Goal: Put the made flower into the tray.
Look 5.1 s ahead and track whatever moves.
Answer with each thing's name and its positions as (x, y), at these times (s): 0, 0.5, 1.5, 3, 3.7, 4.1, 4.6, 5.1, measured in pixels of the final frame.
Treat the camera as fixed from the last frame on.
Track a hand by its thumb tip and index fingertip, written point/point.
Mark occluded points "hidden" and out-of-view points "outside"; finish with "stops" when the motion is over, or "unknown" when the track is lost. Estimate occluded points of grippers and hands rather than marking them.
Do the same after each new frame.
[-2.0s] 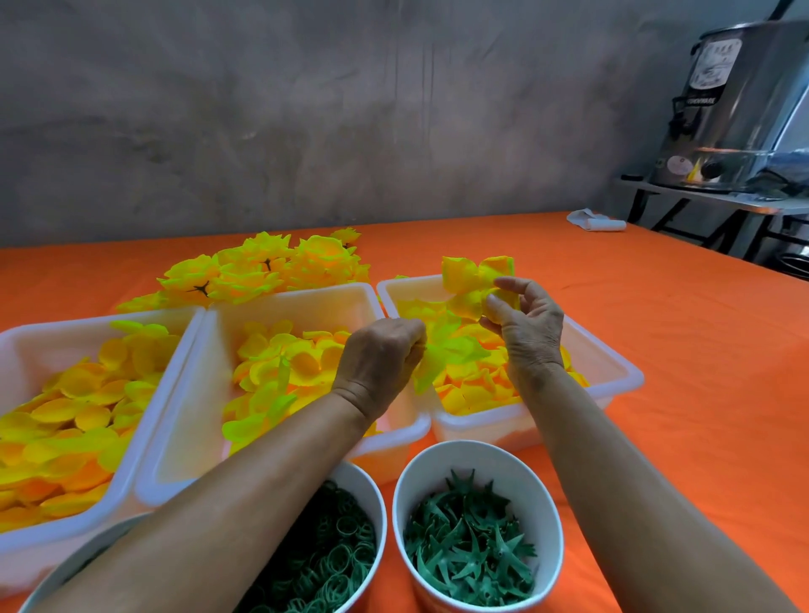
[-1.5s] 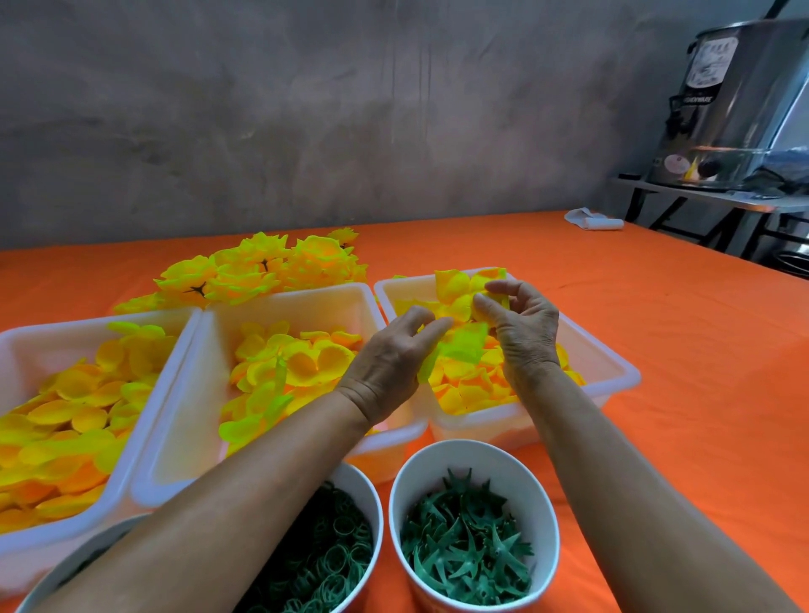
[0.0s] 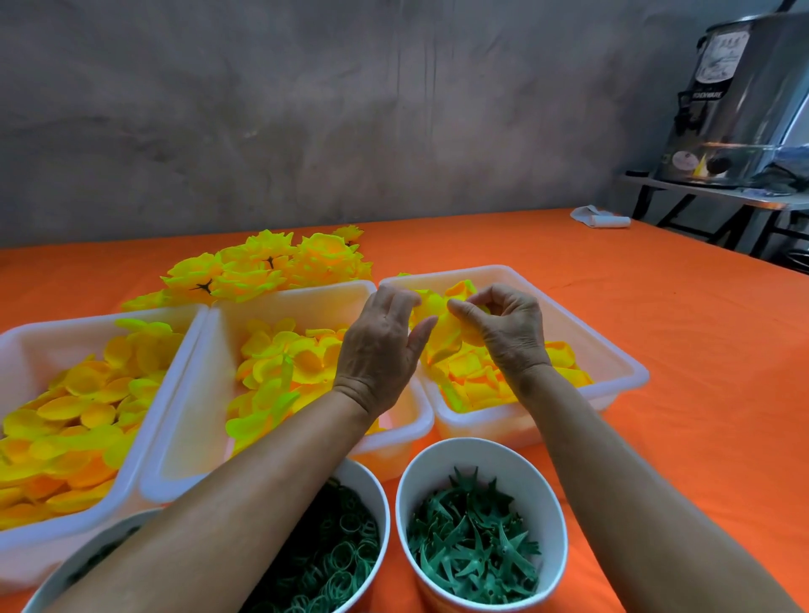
stack of yellow fabric petals: (445, 313) (443, 320) (460, 304) (482, 276) (435, 316) (444, 319) (474, 315) hidden
yellow-green fabric petal piece: hidden hidden hidden hidden hidden (424, 301) (430, 304) (440, 323)
left hand: (431, 316)/(413, 312) (434, 333)/(421, 328) (364, 293)/(366, 291) (442, 350)/(453, 323) (420, 308)/(400, 272) (413, 306)/(395, 318) (409, 309)/(405, 322) (423, 326)/(426, 336)
right hand: (449, 301)/(464, 309) (435, 309)/(455, 314) (467, 313)/(467, 290) (488, 288)/(497, 275) (442, 306)/(447, 312) (445, 297)/(455, 304) (480, 306)/(481, 296) (486, 282)/(472, 281)

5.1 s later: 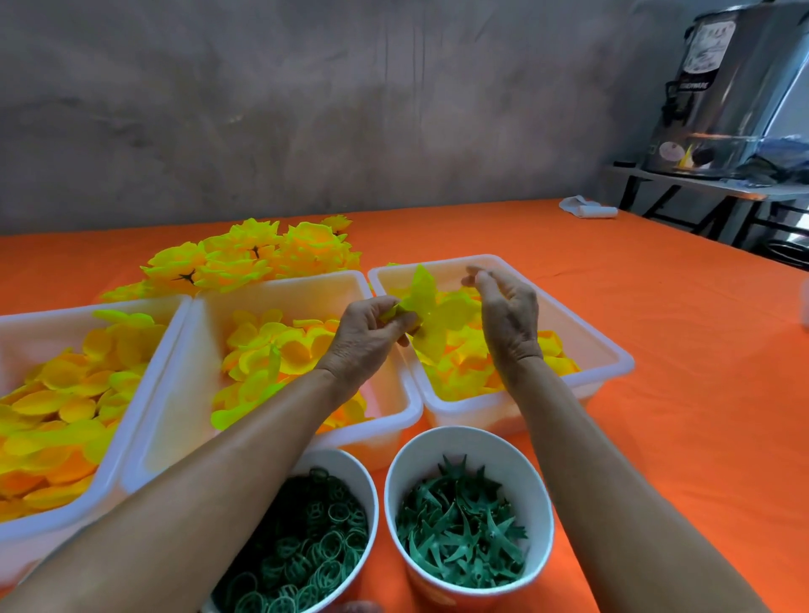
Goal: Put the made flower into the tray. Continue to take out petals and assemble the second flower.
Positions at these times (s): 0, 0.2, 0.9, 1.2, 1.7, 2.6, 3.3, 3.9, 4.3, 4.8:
small dark green plastic sleeve: hidden hidden hidden hidden hidden hidden (52, 551) (69, 551) (84, 551) (110, 551)
left hand: (412, 315)/(415, 325) (415, 314)/(420, 322) (382, 284)/(383, 296) (336, 323)/(340, 338) (197, 414)/(210, 411) outside/(43, 564) outside/(12, 566) outside outside unknown
right hand: (475, 271)/(461, 270) (438, 287)/(440, 277) (454, 362)/(464, 337) (447, 342)/(465, 354) (347, 358)/(343, 363) outside (61, 563)/(63, 568) (32, 597)/(33, 603) (8, 571)/(7, 560) (130, 558)/(84, 538)

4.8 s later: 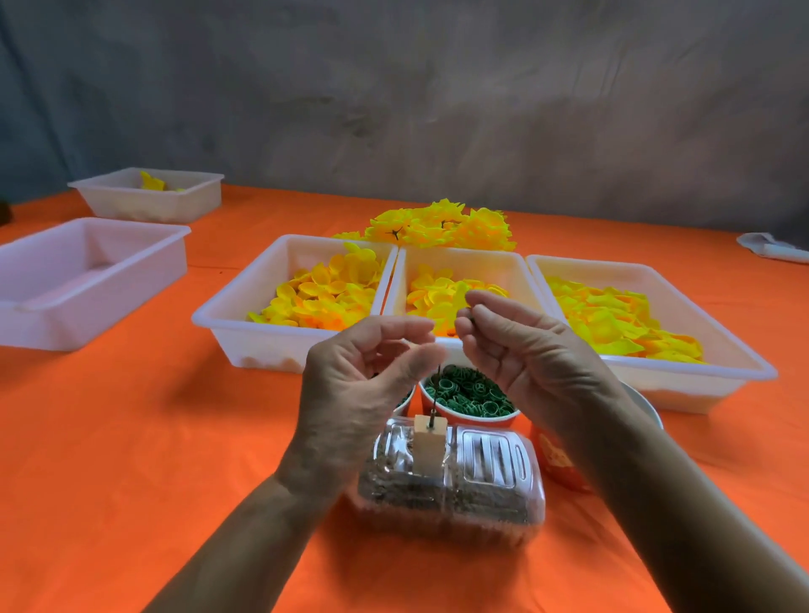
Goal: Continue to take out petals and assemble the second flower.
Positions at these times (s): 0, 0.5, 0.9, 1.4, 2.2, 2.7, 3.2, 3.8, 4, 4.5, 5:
small dark green plastic sleeve: (469, 311) (475, 342) (455, 338) (446, 340) (436, 388) (432, 405) (427, 425) (429, 421) (429, 420) (433, 412) (433, 412)
yellow four-lobed fabric petal: hidden hidden hidden hidden hidden hidden hidden hidden hidden (361, 246) (439, 265)
left hand: (452, 353)/(442, 326) (454, 366)/(452, 359) (454, 365)/(449, 356) (454, 365)/(445, 359) (432, 384)/(435, 374) (441, 398)/(434, 399) (307, 302)/(306, 302) (345, 325)/(354, 293) (341, 318)/(349, 310) (360, 242)/(359, 239) (439, 249)/(441, 253)
right hand: (474, 317)/(463, 302) (469, 359)/(465, 338) (453, 355)/(451, 337) (441, 358)/(442, 337) (426, 398)/(425, 389) (426, 411)/(424, 410) (431, 423)/(430, 426) (428, 436)/(426, 415) (432, 435)/(418, 409) (463, 351)/(450, 342) (443, 258)/(434, 257)

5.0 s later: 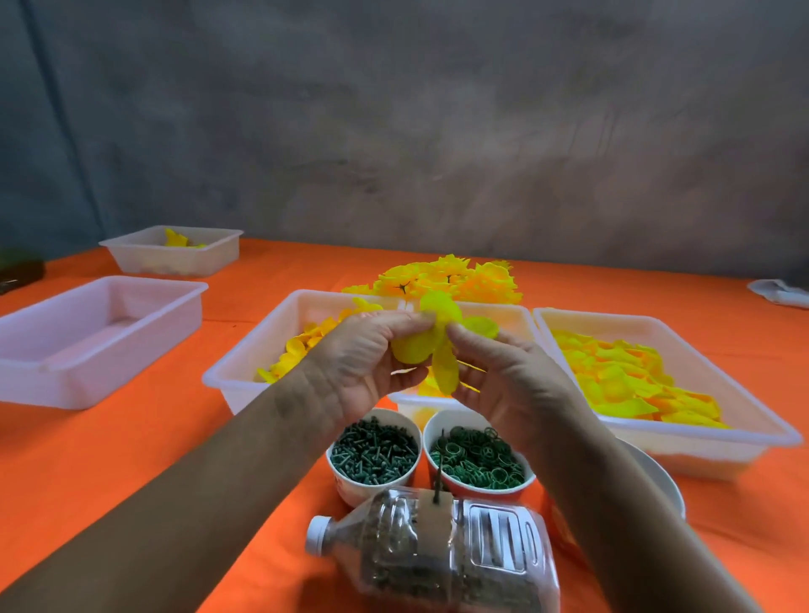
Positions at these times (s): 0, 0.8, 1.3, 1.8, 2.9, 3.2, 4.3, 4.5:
yellow four-lobed fabric petal: (441, 335) (463, 370) (475, 372) (464, 357) (457, 371) (457, 373) (446, 434) (449, 427)
left hand: (441, 319)/(443, 322) (447, 333)/(456, 344) (486, 388)/(504, 341) (461, 345)/(459, 350) (454, 360)/(456, 344) (446, 365)/(438, 354) (444, 436)/(439, 407) (439, 423)/(437, 397)
right hand: (445, 331)/(436, 327) (477, 368)/(465, 357) (477, 372)/(482, 361) (487, 349)/(469, 345) (474, 366)/(465, 359) (478, 367)/(459, 341) (442, 433)/(449, 419) (439, 417)/(451, 406)

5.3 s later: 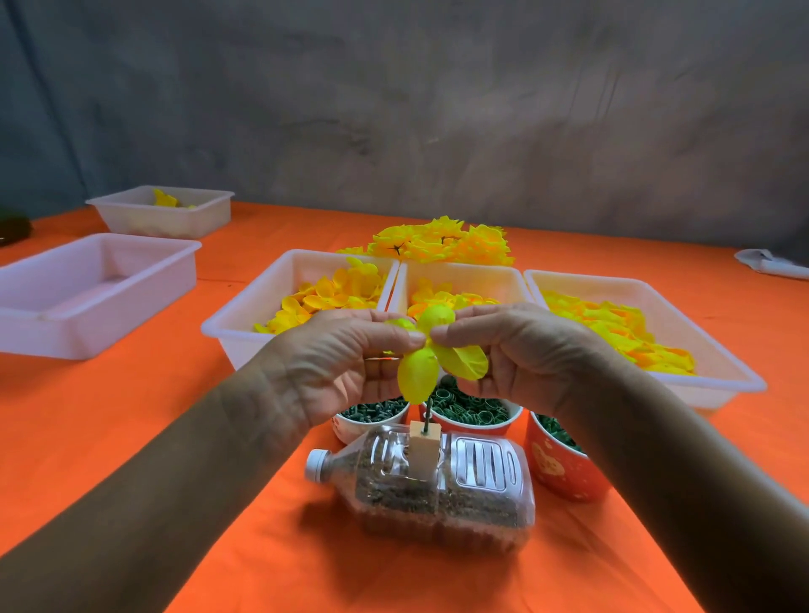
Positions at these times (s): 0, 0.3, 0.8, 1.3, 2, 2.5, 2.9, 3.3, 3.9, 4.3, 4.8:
yellow four-lobed fabric petal: (434, 349) (435, 363) (435, 365) (434, 367) (433, 371) (432, 404) stops
left hand: (426, 349)/(427, 328) (430, 368)/(431, 342) (430, 367)/(434, 345) (434, 376)/(433, 341) (427, 362)/(429, 349) (424, 395)/(421, 371) (425, 397)/(422, 369) (423, 399)/(424, 371) (423, 410)/(425, 374) (423, 409)/(424, 365) (423, 402)/(425, 381)
right hand: (424, 341)/(435, 328) (426, 359)/(436, 339) (427, 360)/(433, 347) (429, 366)/(439, 352) (429, 375)/(421, 354) (432, 403)/(425, 391) (428, 407)/(431, 393) (430, 409)/(434, 395) (428, 411)/(423, 393) (429, 410)/(421, 391) (426, 398)/(429, 391)

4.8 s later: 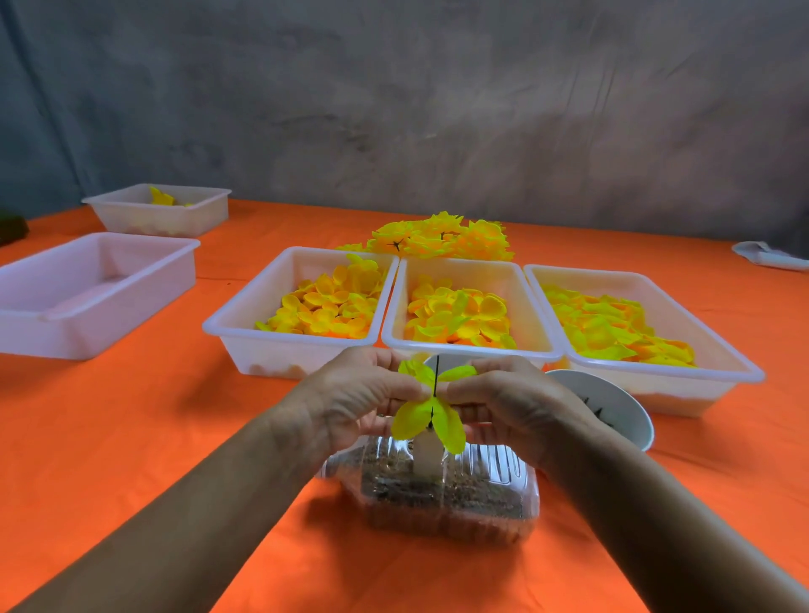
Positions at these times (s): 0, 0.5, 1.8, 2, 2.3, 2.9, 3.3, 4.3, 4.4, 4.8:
yellow four-lobed fabric petal: (432, 401) (431, 412) (436, 424) (436, 424) (435, 424) (438, 424) (437, 426) (432, 418) stops
left hand: (427, 397)/(429, 377) (428, 408)/(426, 387) (438, 415)/(435, 404) (439, 413)/(435, 405) (442, 414)/(436, 405) (444, 412)/(435, 404) (438, 413)/(431, 406) (458, 379)/(459, 365) (456, 371)/(459, 359) (456, 361)/(453, 354)
right hand: (430, 394)/(433, 387) (430, 409)/(432, 401) (475, 348)/(470, 337) (478, 349)/(472, 339) (470, 351)/(464, 345) (448, 382)/(452, 381) (473, 355)/(471, 357) (464, 367)/(468, 336) (469, 358)/(466, 333) (460, 358)/(461, 339)

